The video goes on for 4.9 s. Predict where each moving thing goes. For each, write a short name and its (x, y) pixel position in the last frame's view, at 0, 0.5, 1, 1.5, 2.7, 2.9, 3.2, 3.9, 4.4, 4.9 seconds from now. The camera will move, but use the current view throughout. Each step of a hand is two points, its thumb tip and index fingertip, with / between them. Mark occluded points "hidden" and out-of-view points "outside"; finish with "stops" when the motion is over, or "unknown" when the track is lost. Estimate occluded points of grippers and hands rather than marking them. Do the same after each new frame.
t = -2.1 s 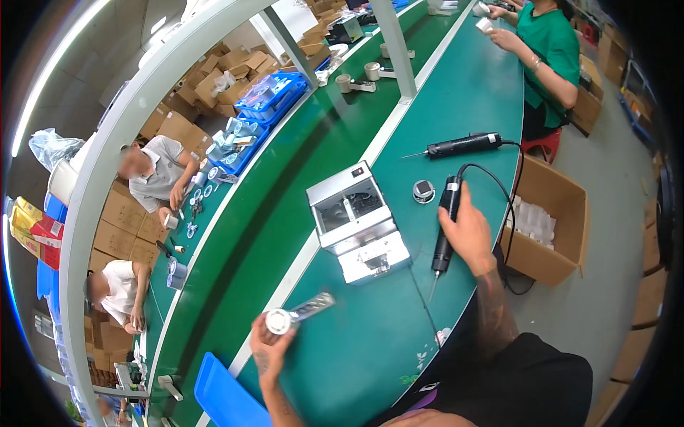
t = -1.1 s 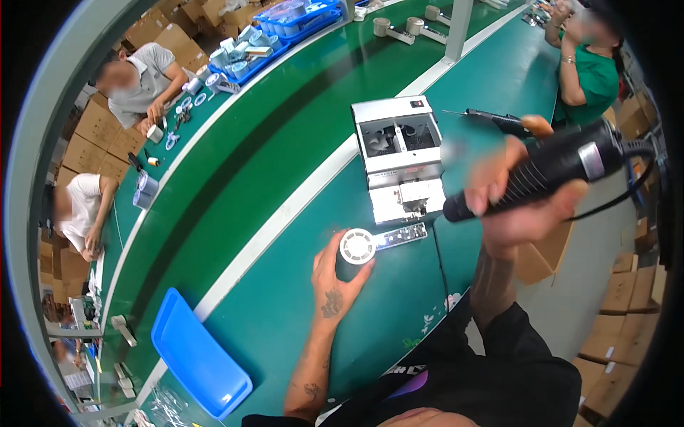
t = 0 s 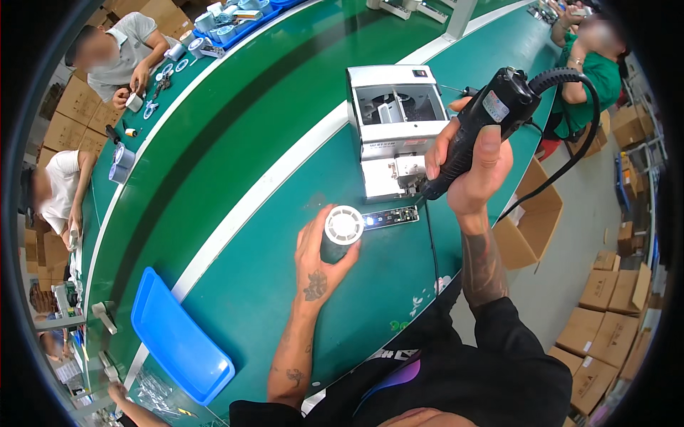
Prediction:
black corded electric screwdriver: (479, 132) (486, 136) (478, 139) (527, 160) (493, 156) (497, 160) (497, 163) (494, 175) (525, 144) (469, 147)
right hand: (501, 130)/(452, 105) (511, 139)/(459, 106) (485, 159)/(443, 122) (571, 196)/(496, 119) (525, 173)/(466, 124) (536, 181)/(473, 125) (541, 187)/(477, 129) (512, 202)/(472, 134) (585, 150)/(515, 79) (512, 169)/(429, 97)

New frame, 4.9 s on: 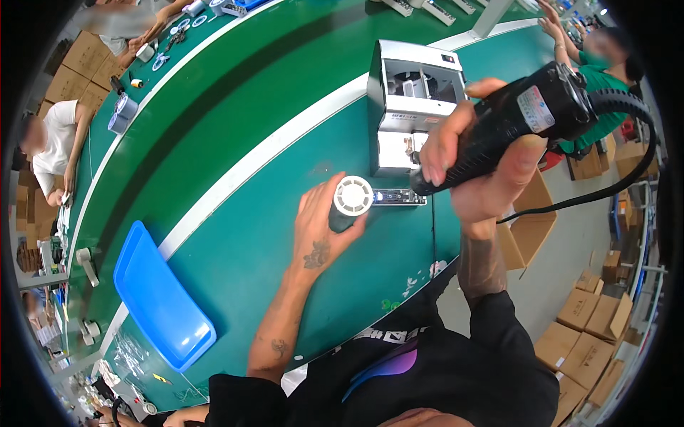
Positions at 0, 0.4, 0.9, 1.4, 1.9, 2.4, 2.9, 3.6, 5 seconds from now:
black corded electric screwdriver: (500, 128) (441, 109) (434, 120) (496, 84) (475, 131) (468, 184) (511, 182) (486, 186) (483, 90)
handheld fan with exposed circuit board: (366, 197) (362, 199) (365, 198) (386, 200) (380, 203) (372, 207) (282, 191) (137, 157) (137, 157)
handheld fan with exposed circuit board: outside outside outside outside outside outside outside outside (367, 212)
left hand: (360, 217)/(343, 174) (361, 216)/(344, 174) (363, 218)/(345, 178) (373, 221)/(359, 180) (373, 222)/(361, 179) (372, 226)/(359, 181) (270, 207)/(247, 178) (247, 41)/(238, 35) (371, 221)/(339, 187)
right hand: (543, 151)/(464, 79) (464, 115)/(404, 79) (440, 152)/(394, 105) (541, 97)/(468, 57) (509, 154)/(427, 100) (490, 231)/(429, 155) (540, 162)/(519, 153) (509, 172)/(492, 172) (510, 118)/(451, 64)

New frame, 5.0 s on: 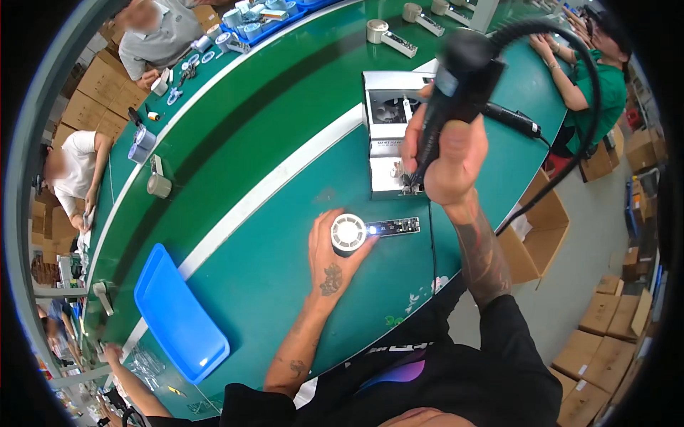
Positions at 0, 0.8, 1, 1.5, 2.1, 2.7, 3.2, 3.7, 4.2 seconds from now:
black corded electric screwdriver: (447, 107) (488, 157) (486, 156) (480, 167) (480, 156) (492, 180) (482, 198) (451, 128) (415, 147)
right hand: (465, 130)/(421, 86) (519, 172)/(467, 125) (520, 172)/(467, 128) (498, 196)/(456, 137) (508, 183)/(458, 119) (527, 206)/(476, 143) (508, 239)/(456, 167) (471, 153)/(427, 100) (431, 177)/(389, 120)

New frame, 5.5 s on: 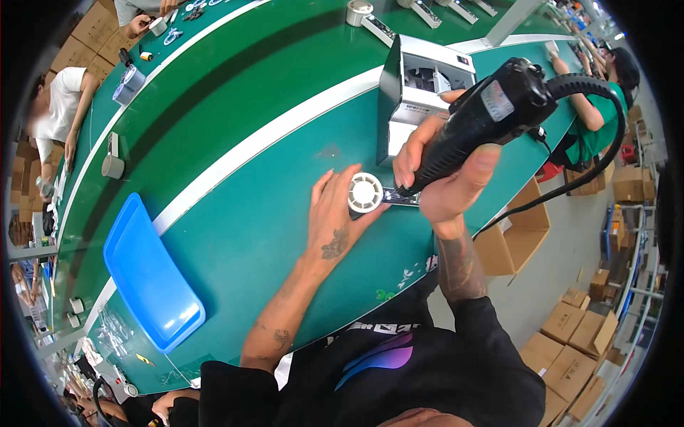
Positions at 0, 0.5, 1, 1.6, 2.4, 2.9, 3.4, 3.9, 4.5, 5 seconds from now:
black corded electric screwdriver: (476, 126) (463, 155) (512, 172) (489, 212) (507, 88) (511, 154) (508, 165) (539, 130) (496, 142) (501, 148)
handheld fan with exposed circuit board: (376, 195) (363, 198) (262, 138) (151, 113) stops
handheld fan with exposed circuit board: (367, 18) (367, 18) (367, 18) (367, 18) (343, 185) (367, 193) (366, 195) (361, 187) stops
left hand: (383, 207)/(359, 167) (379, 208)/(360, 164) (257, 164)/(230, 141) (341, 30)/outside (338, 199)/(324, 158) (364, 208)/(348, 169) (362, 208)/(348, 170) (360, 200)/(340, 164) stops
right hand: (504, 158)/(448, 90) (469, 202)/(420, 127) (534, 166)/(519, 142) (520, 201)/(495, 185) (542, 111)/(480, 57) (558, 178)/(497, 114) (543, 190)/(486, 136) (587, 172)/(524, 78) (538, 164)/(475, 105) (549, 169)/(485, 109)

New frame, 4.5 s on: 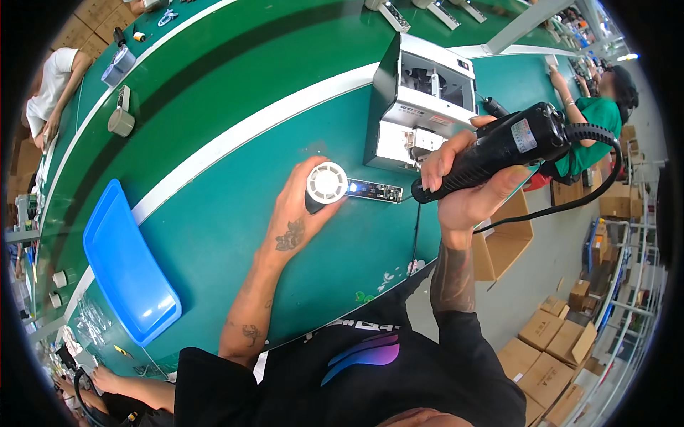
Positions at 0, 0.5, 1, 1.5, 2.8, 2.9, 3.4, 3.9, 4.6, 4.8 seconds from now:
black corded electric screwdriver: (492, 153) (496, 159) (495, 180) (509, 184) (469, 136) (475, 143) (531, 124) (480, 150) (470, 229) (518, 247)
handheld fan with exposed circuit board: (341, 187) (342, 184) (340, 183) (353, 193) (368, 198) (371, 198) (377, 204) (368, 203) (362, 211) (256, 162)
left hand: (342, 199)/(324, 162) (342, 199)/(326, 160) (342, 203)/(326, 156) (346, 207)/(334, 159) (364, 215)/(357, 167) (366, 215)/(359, 167) (367, 219)/(358, 169) (366, 217)/(360, 167) (358, 228)/(366, 180) (266, 180)/(243, 147)
right hand: (535, 180)/(473, 112) (544, 185)/(482, 117) (536, 220)/(486, 139) (556, 210)/(493, 135) (509, 177)/(430, 108) (511, 184)/(434, 112) (578, 172)/(511, 71) (532, 187)/(448, 107) (491, 279)/(430, 172) (562, 281)/(538, 207)

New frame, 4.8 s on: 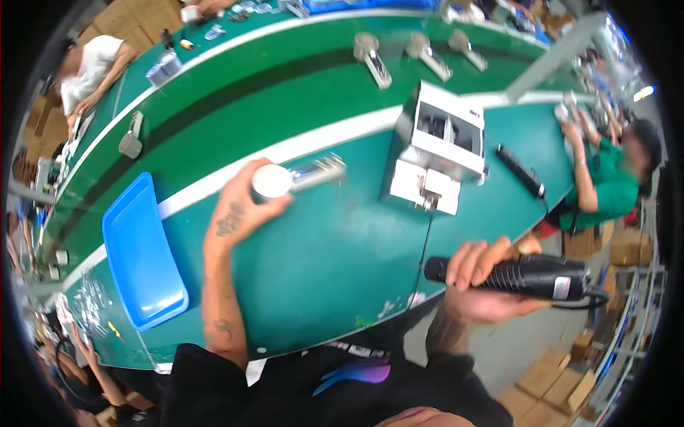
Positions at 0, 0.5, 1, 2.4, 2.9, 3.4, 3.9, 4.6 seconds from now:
black corded electric screwdriver: (508, 275) (500, 265) (509, 257) (498, 221) (497, 223) (527, 185) (500, 208) (488, 254)
handheld fan with exposed circuit board: (291, 178) (210, 104) stops
handheld fan with exposed circuit board: (370, 56) (370, 56) (342, 84) (369, 233) (368, 231) stops
left hand: (290, 201)/(273, 168) (299, 68)/(278, 66) (323, 89)/(336, 70) (374, 250)/(362, 211) (375, 251)/(362, 212) (373, 245)/(360, 208) stops
right hand: (550, 308)/(527, 239) (533, 266)/(502, 247) (537, 256)/(509, 234) (528, 249)/(489, 186) (515, 254)/(489, 187) (559, 218)/(510, 138) (533, 231)/(494, 168) (504, 293)/(485, 213)

